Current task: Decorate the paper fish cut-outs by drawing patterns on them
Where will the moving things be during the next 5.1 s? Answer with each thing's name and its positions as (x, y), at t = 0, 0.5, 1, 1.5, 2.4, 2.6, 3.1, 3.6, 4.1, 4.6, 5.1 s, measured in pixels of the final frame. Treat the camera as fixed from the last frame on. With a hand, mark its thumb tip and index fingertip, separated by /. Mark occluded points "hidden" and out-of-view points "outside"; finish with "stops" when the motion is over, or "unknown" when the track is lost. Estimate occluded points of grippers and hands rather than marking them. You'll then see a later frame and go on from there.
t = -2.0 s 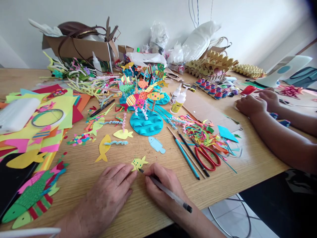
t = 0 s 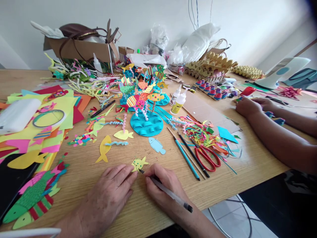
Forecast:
clear pen with black ends: (168, 192) (167, 191) (166, 191) (167, 191) (167, 191) (168, 191) (168, 191) (168, 191) (168, 191) (180, 184) (188, 172)
right hand: (149, 177)/(146, 181) (149, 177)/(145, 181) (149, 177)/(145, 182) (149, 177)/(146, 182) (149, 177)/(145, 181) (149, 177)/(146, 181) (149, 178)/(146, 180) (149, 177)/(146, 181) (149, 177)/(146, 182) (159, 173)/(157, 175) (180, 156)/(170, 154)

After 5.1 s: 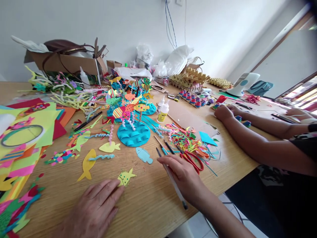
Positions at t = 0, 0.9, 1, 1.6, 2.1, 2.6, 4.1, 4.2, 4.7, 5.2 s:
clear pen with black ends: (172, 180) (162, 165) stops
black pencil: (170, 148) (170, 148) (172, 147) (176, 152) hidden (158, 172) (155, 178) (155, 180) (152, 183) (152, 182)
left hand: (114, 203)/(125, 188) (114, 205)/(123, 190) (113, 204)/(122, 190) (112, 203)/(124, 190) (112, 202)/(123, 190) (113, 200)/(123, 189) (115, 193)/(122, 191) stops
right hand: (165, 164)/(156, 163) (167, 154)/(166, 158) (173, 154)/(173, 158) (180, 157)/(178, 159) (175, 177)/(165, 174) (147, 168)/(148, 167) (135, 174)/(134, 177) (136, 176)/(133, 177) (135, 179)/(131, 179) (136, 178)/(131, 179)

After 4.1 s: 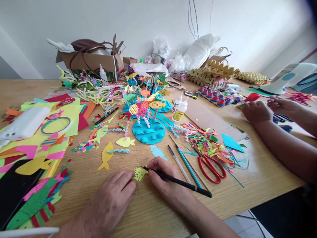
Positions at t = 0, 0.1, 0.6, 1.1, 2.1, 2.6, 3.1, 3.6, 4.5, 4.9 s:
left hand: (131, 187)/(137, 186) (131, 186)/(138, 184) (131, 187)/(138, 183) (131, 187)/(139, 182) stops

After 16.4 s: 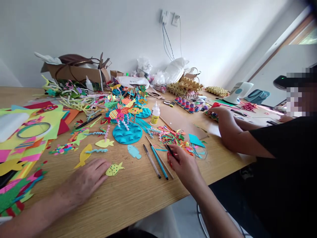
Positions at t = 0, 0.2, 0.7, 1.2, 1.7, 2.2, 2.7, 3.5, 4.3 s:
yellow-green spotted paper fish: (113, 170) (113, 170) (113, 170) (113, 170) (113, 170) (113, 170) (111, 173) (25, 184) (8, 194)
black pencil: (173, 154) (169, 157) (169, 167) stops
left hand: (105, 171)/(112, 168) (104, 170)/(112, 168) (106, 173)/(112, 166) (105, 173)/(113, 167) (105, 174)/(112, 167) (105, 172)/(115, 164) (106, 171)/(114, 168) (32, 172)/(41, 173) (81, 174)/(91, 178)
right hand: (170, 155)/(165, 147) (168, 156)/(162, 148) (159, 155)/(156, 157) (128, 165)/(124, 162) (124, 162)/(122, 164) (126, 163)/(123, 166) (123, 166)/(120, 169) (139, 182)/(139, 188) (134, 153)/(136, 150)

